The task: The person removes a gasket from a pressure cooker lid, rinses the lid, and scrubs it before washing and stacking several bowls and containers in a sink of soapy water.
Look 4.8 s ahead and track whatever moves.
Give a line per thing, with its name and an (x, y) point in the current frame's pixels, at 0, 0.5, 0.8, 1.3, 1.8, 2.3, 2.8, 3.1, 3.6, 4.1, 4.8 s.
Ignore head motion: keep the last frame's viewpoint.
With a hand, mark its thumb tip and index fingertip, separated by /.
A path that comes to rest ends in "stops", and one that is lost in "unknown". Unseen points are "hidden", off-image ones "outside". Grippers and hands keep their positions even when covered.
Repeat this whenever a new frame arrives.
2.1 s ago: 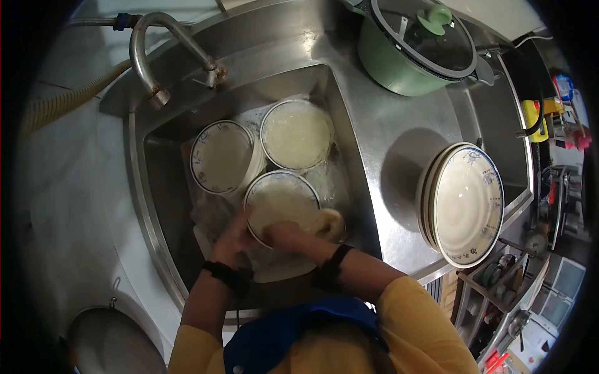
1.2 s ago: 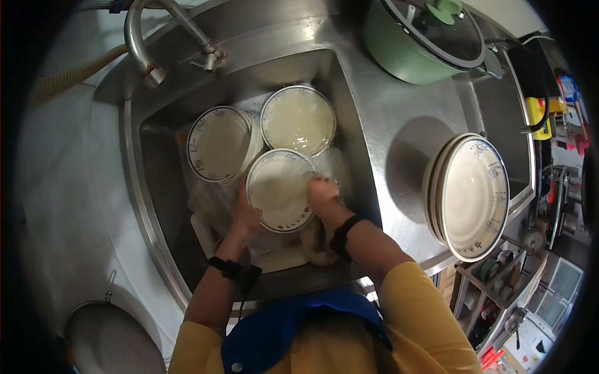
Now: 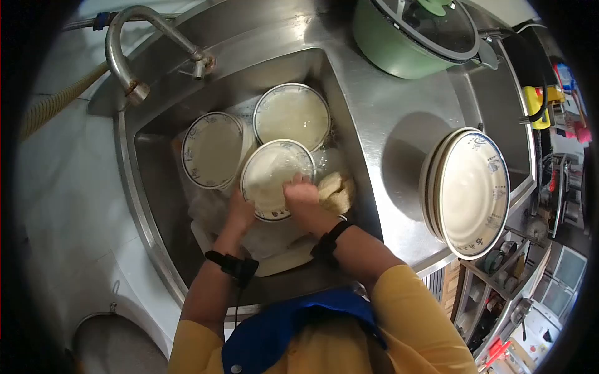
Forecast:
blue-rimmed white bowl: (277, 178) (269, 185) (276, 171) (288, 173) (287, 186) (301, 224) (269, 162) (274, 173) (281, 201) (486, 199) (482, 196)
blue-rimmed white bowl: (292, 116) (292, 116) (292, 116) (292, 116) (292, 116) (292, 116) (292, 116) (292, 116) (292, 116) (292, 116) (291, 128)
beige loofah scrubber: (334, 193) (327, 181) (313, 184) (329, 180) (332, 159) (347, 186) (344, 220) (334, 197) (339, 189) (335, 184) (331, 178)
left hand: (249, 201)/(247, 182) (267, 215)/(254, 186) (276, 213)/(252, 177) (282, 216)/(278, 193) (298, 226)/(297, 224) (291, 262)/(297, 235) (256, 192)/(250, 173) (242, 189)/(240, 175) (268, 223)/(270, 207) (460, 259)/(468, 262) (300, 167)/(302, 163)
right hand: (291, 194)/(288, 186) (278, 159)/(280, 154) (272, 205)/(270, 199) (301, 197)/(300, 189) (340, 169)/(336, 146) (306, 168)/(296, 154) (303, 204)/(290, 183) (318, 184)/(318, 172) (311, 184)/(309, 178) (327, 211)/(328, 198) (340, 186)/(340, 175)

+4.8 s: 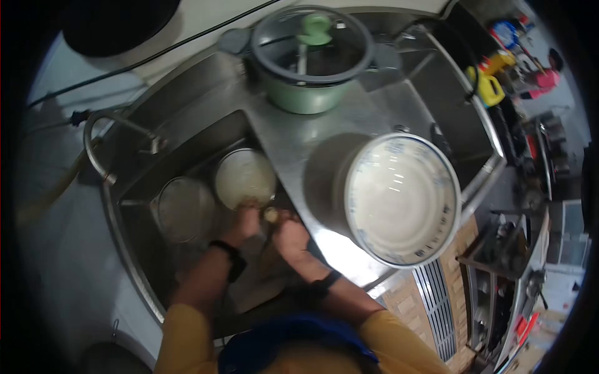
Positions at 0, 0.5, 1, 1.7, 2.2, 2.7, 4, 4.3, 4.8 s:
blue-rimmed white bowl: (245, 180) (254, 196) (247, 246) (229, 228) (232, 241) (238, 238) (241, 231) (243, 235) (232, 237)
beige loofah scrubber: (271, 218) (265, 204) (293, 242) (261, 238) (264, 234) (277, 217) (270, 230) (288, 219) (296, 231)
left hand: (255, 213)/(256, 209) (241, 208)/(246, 201) (253, 274)/(257, 260) (213, 237)/(210, 225) (220, 245)/(214, 236) (229, 255)/(213, 229) (210, 237)/(229, 238) (226, 257)/(231, 249) (214, 262)/(208, 239)
right hand: (281, 223)/(280, 213) (273, 213)/(277, 195) (273, 253)/(273, 250) (221, 258)/(221, 254) (215, 229)/(218, 227) (252, 231)/(250, 227) (224, 259)/(225, 256) (264, 243)/(266, 239) (268, 245)/(271, 243)

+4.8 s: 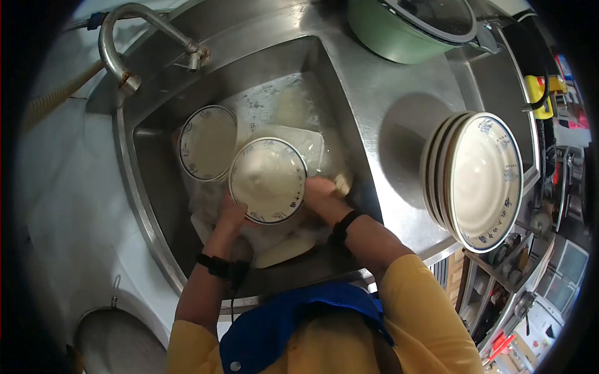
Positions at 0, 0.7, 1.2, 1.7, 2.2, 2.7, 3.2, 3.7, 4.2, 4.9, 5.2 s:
blue-rimmed white bowl: (268, 180) (273, 179) (286, 177) (284, 165) (290, 204) (274, 146) (253, 167) (257, 175) (267, 176) (495, 190) (494, 183)
beige loofah scrubber: (341, 184) (325, 178) (331, 177) (335, 165) (289, 149) (336, 201) (333, 185) (326, 182) (334, 191) (331, 185) (331, 183)
left hand: (247, 209)/(242, 180) (265, 207)/(260, 181) (251, 183)/(264, 185) (304, 204)/(302, 198) (279, 238)/(286, 223) (260, 180)/(260, 164) (231, 193)/(230, 174) (249, 208)/(249, 192) (262, 221)/(262, 206) (472, 256)/(481, 252) (296, 187)/(279, 172)
right hand: (308, 194)/(310, 193) (275, 156)/(277, 151) (300, 214)/(298, 209) (345, 179)/(341, 155) (298, 151)/(284, 142) (277, 201)/(265, 182) (307, 175)/(303, 169) (298, 190)/(293, 184) (289, 216)/(272, 215) (325, 202)/(320, 188) (335, 172)/(331, 155)

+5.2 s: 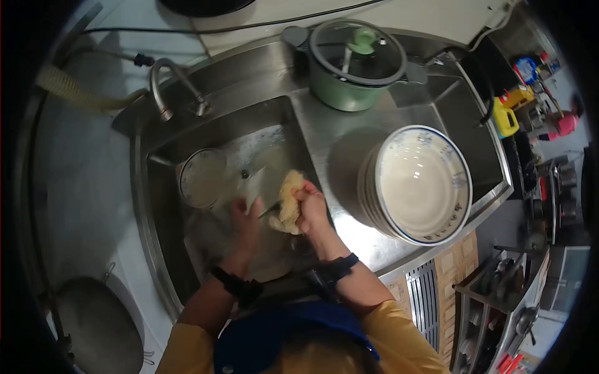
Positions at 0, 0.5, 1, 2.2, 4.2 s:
blue-rimmed white bowl: (203, 178) (203, 178) (203, 178) (206, 171) (258, 210)
beige loofah scrubber: (289, 201) (266, 203) (288, 245) (291, 190) (296, 214)
left hand: (263, 202)/(253, 194) (260, 211)/(262, 195) (218, 199)/(212, 184) (198, 162)/(202, 160) (242, 233)/(237, 216)
right hand: (292, 192)/(290, 181) (303, 214)/(311, 186) (289, 202)/(302, 194) (293, 199)/(301, 185) (262, 242)/(263, 239)

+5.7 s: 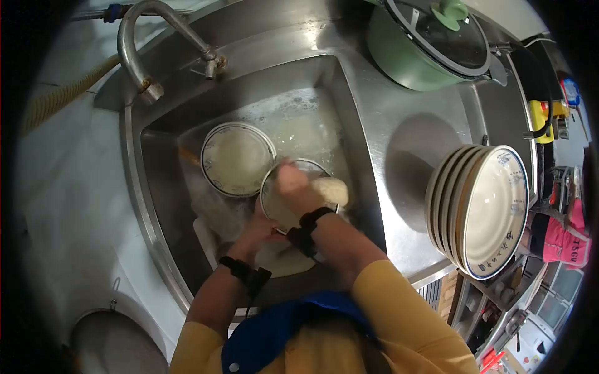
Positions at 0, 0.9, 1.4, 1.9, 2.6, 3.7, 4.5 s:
blue-rimmed white bowl: (292, 197) (292, 204) (292, 199) (290, 177) (298, 192) (267, 188) (258, 207)
beige loofah scrubber: (328, 191) (342, 189) (337, 211) (346, 204) (360, 219) (328, 184) (329, 200)
left hand: (280, 224)/(272, 195) (271, 215)/(270, 188) (272, 205)/(272, 201) (261, 186)/(271, 186) (306, 206)/(309, 198) (241, 202)/(243, 190) (256, 229)/(254, 212)
right hand: (280, 180)/(282, 173) (304, 195)/(303, 190) (287, 196)/(298, 189) (309, 222)/(306, 212) (329, 224)/(320, 205) (321, 185)/(322, 176) (291, 196)/(283, 192)

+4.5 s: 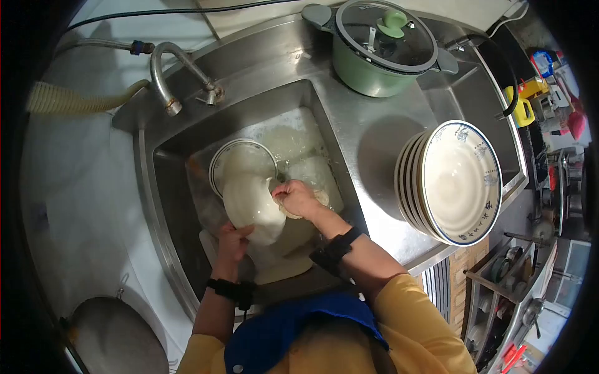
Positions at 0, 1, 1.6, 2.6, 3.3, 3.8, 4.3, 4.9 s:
blue-rimmed white bowl: (253, 208) (362, 117) (470, 184) stops
blue-rimmed white bowl: (241, 163) (241, 163) (241, 163) (247, 162) (286, 212) (266, 170) (270, 200) (282, 198)
beige loofah scrubber: (314, 199) (352, 234) (351, 234) (305, 164) (318, 190) (305, 171) (308, 174) (314, 189)
left hand: (252, 225)/(250, 212) (344, 228)/(350, 212) (381, 215)/(388, 183) (242, 176)/(244, 173) (273, 220)/(255, 206) (262, 185)/(254, 179) (265, 208)/(273, 209) (281, 208)/(280, 205)
right hand: (280, 197)/(274, 195) (323, 228)/(313, 215) (314, 225)/(308, 213) (312, 183)/(307, 156) (311, 226)/(304, 212) (262, 196)/(258, 197) (262, 204)/(259, 194) (287, 223)/(286, 218)

